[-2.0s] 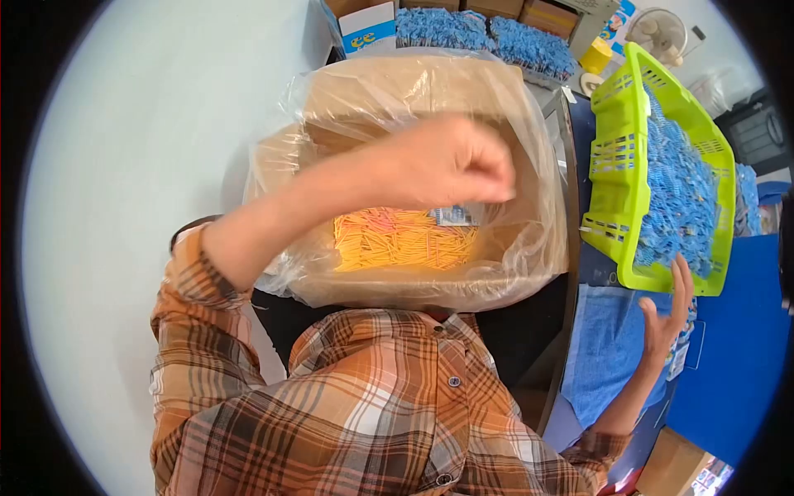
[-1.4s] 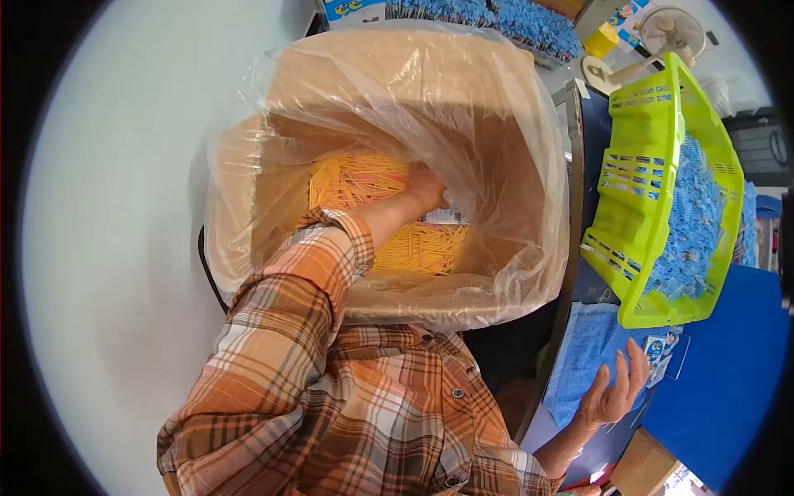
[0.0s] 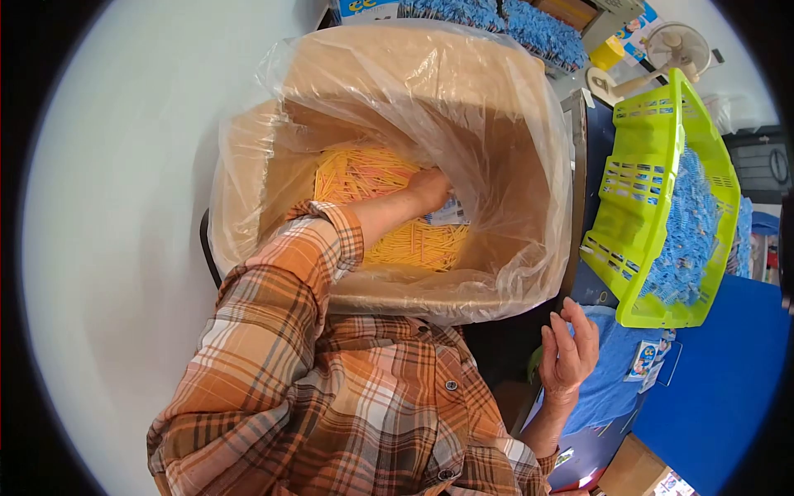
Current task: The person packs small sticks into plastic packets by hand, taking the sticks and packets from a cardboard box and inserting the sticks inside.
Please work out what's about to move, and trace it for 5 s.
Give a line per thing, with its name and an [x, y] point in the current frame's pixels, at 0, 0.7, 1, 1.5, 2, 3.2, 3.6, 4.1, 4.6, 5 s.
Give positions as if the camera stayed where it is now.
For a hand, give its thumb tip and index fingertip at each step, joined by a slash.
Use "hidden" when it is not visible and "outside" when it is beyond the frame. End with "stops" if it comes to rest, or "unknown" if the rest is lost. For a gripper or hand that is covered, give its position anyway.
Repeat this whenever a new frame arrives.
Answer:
small blue and clear plastic packet: hidden [435, 173] [368, 131] [329, 87] [332, 87] [414, 203] [408, 178] stops
bunch of yellow and pink sticks: hidden hidden hidden hidden hidden [389, 161] [427, 270] [409, 205] [403, 174] [393, 163]
left hand: [443, 194]/[451, 187] [416, 179]/[411, 183] [351, 125]/[351, 126] [313, 95]/[321, 96] [316, 90]/[325, 98] [400, 193]/[402, 189] [391, 169]/[394, 172] [396, 191]/[407, 180] [397, 192]/[406, 186] [398, 188]/[407, 186]
right hand: [545, 328]/[555, 316] [439, 183]/[442, 176] [388, 190]/[392, 192] [336, 223]/[334, 219] [337, 236]/[340, 232] [411, 137]/[421, 145] [431, 247]/[442, 249] [436, 150]/[450, 180] [425, 123]/[440, 156] [404, 143]/[432, 148]

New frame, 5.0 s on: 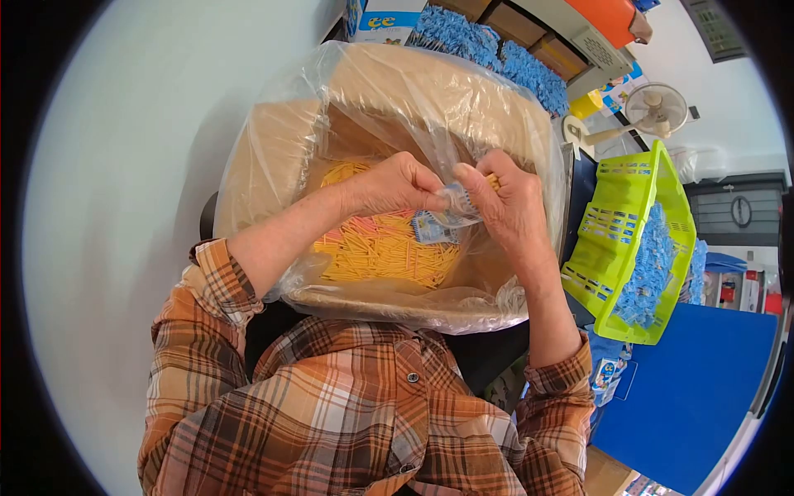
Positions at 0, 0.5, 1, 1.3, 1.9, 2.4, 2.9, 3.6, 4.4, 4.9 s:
small blue and clear plastic packet: [455, 206] [504, 277] [604, 376] stops
bunch of yellow and pink sticks: [481, 190] [504, 287] [599, 376] stops
small blue and clear plastic packet: hidden hidden hidden hidden hidden [411, 143] [411, 125] [393, 245] [445, 207] [442, 208]
bunch of yellow and pink sticks: hidden hidden hidden hidden hidden hidden hidden hidden [459, 267] [498, 250]
left hand: [439, 208]/[443, 208] [438, 224]/[454, 212] [461, 238]/[458, 231] [437, 230]/[439, 215] [431, 220]/[432, 216] [404, 134]/[405, 138] [398, 120]/[403, 127] [393, 233]/[390, 230] [443, 200]/[454, 200] [441, 203]/[442, 201]
right hand: [467, 173]/[482, 181] [509, 288]/[522, 272] [609, 376]/[617, 372] [608, 381]/[620, 379] [565, 340]/[573, 333] [369, 246]/[375, 242] [326, 250]/[320, 244] [423, 214]/[424, 211] [453, 240]/[462, 245] [496, 213]/[501, 236]

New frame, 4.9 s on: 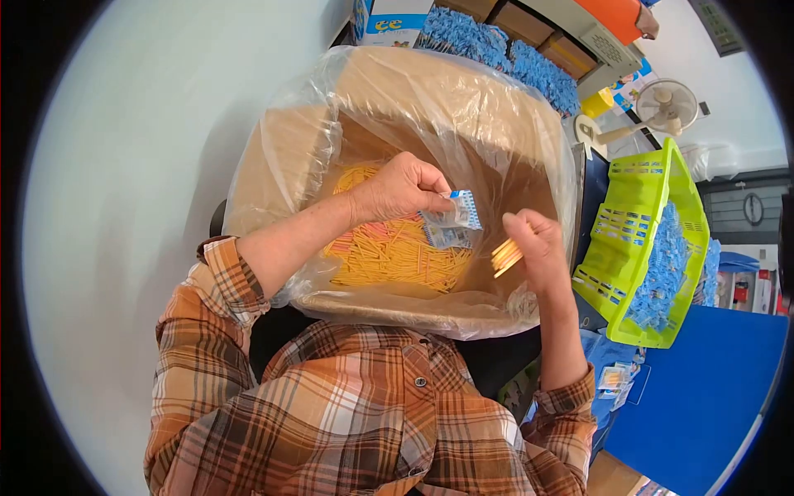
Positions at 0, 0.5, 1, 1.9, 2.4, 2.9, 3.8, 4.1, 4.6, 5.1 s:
small blue and clear plastic packet: [452, 212] [451, 231] [453, 228] [441, 252] [454, 212] [452, 229] [457, 217] [441, 225] [446, 241] [456, 212]
bunch of yellow and pink sticks: [509, 254] [489, 224] [490, 205] [465, 208] [515, 202] [490, 213] [475, 202] [501, 200] [465, 190] [508, 213]
left hand: [450, 207]/[451, 206] [447, 229]/[455, 224] [445, 226]/[453, 223] [441, 247]/[445, 247] [448, 212]/[454, 209] [447, 229]/[459, 223] [451, 219]/[458, 217] [451, 216]/[461, 222] [451, 228]/[465, 220] [451, 206]/[455, 206]
right hand: [506, 216]/[512, 241] [478, 188]/[485, 211] [481, 170]/[498, 187] [472, 172]/[482, 188] [520, 164]/[518, 187] [480, 179]/[489, 201] [466, 159]/[494, 180] [497, 152]/[509, 174] [446, 186]/[465, 186] [514, 177]/[512, 194]

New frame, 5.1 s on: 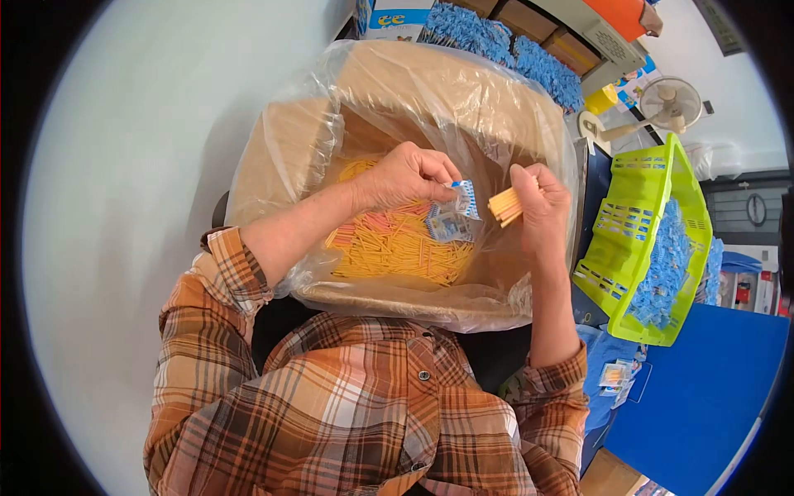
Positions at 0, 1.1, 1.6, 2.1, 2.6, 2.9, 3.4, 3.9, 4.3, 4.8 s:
small blue and clear plastic packet: [457, 203] [456, 219] [588, 380] [616, 373] stops
bunch of yellow and pink sticks: [509, 205] hidden [585, 381] [614, 374] stops
small blue and clear plastic packet: hidden hidden hidden hidden hidden [423, 168] [434, 117] [430, 113] [415, 164] [441, 222]
left hand: [452, 198]/[456, 198] [451, 213]/[455, 213] [465, 233]/[464, 229] [438, 224]/[443, 210] [442, 216]/[443, 210] [416, 165]/[411, 163] [426, 112]/[429, 115] [422, 108]/[426, 111] [410, 159]/[411, 159] [439, 211]/[438, 206]
right hand: [515, 169]/[513, 186] [470, 215]/[476, 207] [608, 382]/[608, 379] [613, 370]/[622, 364] [565, 357]/[570, 351] [444, 266]/[446, 261] [355, 245]/[352, 241] [351, 247]/[350, 242] [392, 202]/[390, 202] [457, 175]/[456, 167]

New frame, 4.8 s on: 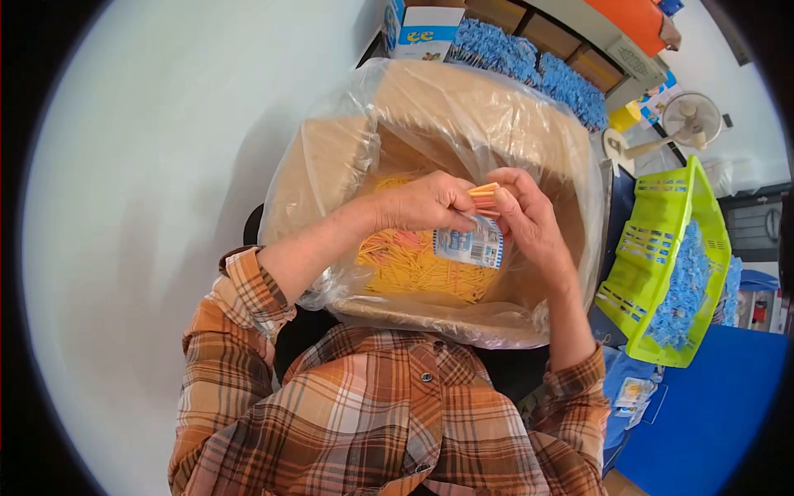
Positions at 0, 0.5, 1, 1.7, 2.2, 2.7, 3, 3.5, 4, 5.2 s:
small blue and clear plastic packet: [469, 242] [503, 254] [495, 233] [493, 238] [487, 239] [487, 248] [494, 242] [558, 355] [636, 389] [635, 389]
bunch of yellow and pink sticks: [485, 200] [515, 219] [520, 295] [508, 308] [516, 300] [526, 239] [517, 231] [551, 359] [633, 388] [633, 388]
left hand: [467, 231]/[466, 226] [497, 250]/[500, 249] [490, 227]/[494, 232] [493, 231]/[501, 233] [486, 235]/[489, 229] [485, 250]/[493, 242] [493, 242]/[498, 241] [492, 254]/[499, 244] [497, 253]/[494, 245] [473, 226]/[475, 227]
right hand: [486, 197]/[485, 189] [518, 199]/[523, 210] [512, 275]/[517, 283] [503, 287]/[510, 290] [515, 272]/[519, 284] [527, 202]/[533, 226] [522, 208]/[526, 216] [579, 359]/[585, 348] [650, 382]/[662, 381] [568, 343]/[580, 331]

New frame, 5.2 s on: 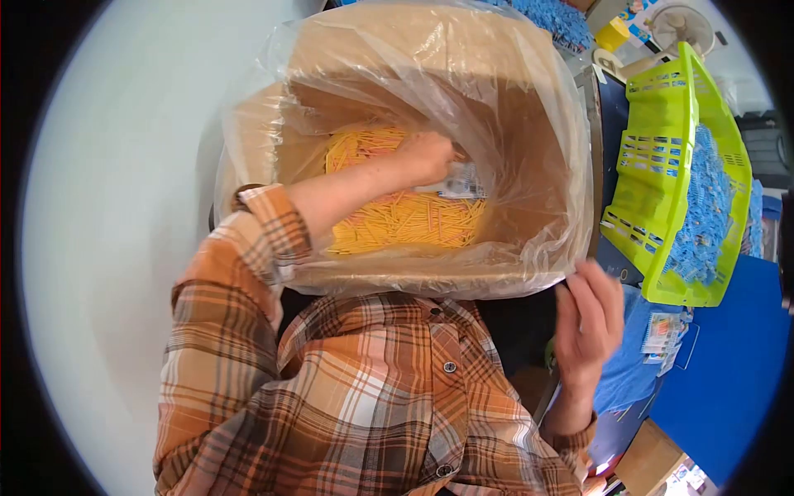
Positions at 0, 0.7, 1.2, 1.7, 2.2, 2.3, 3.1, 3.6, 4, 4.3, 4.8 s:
small blue and clear plastic packet: hidden [350, 69] [345, 69] [373, 138] [403, 200] [401, 196] [405, 188] [406, 153] [390, 140] [390, 163] [411, 196]
bunch of yellow and pink sticks: hidden hidden hidden hidden [403, 152] [408, 141] [388, 131] [380, 97] [362, 94] [375, 104] [396, 123]
left hand: [439, 164]/[444, 165] [330, 76]/[339, 82] [326, 74]/[335, 84] [361, 130]/[360, 135] [389, 190]/[379, 189] [394, 182]/[389, 181] [397, 174]/[398, 177] [390, 144]/[401, 148] [375, 134]/[394, 139] [381, 140]/[396, 144] [409, 176]/[407, 173]
right hand: [561, 290]/[573, 274] [359, 194]/[366, 186] [356, 200]/[347, 183] [378, 171]/[376, 163] [406, 154]/[404, 136] [403, 143]/[404, 118] [380, 102]/[390, 109] [397, 152]/[375, 53] [370, 142]/[348, 74] [392, 165]/[347, 79] [380, 126]/[417, 126]

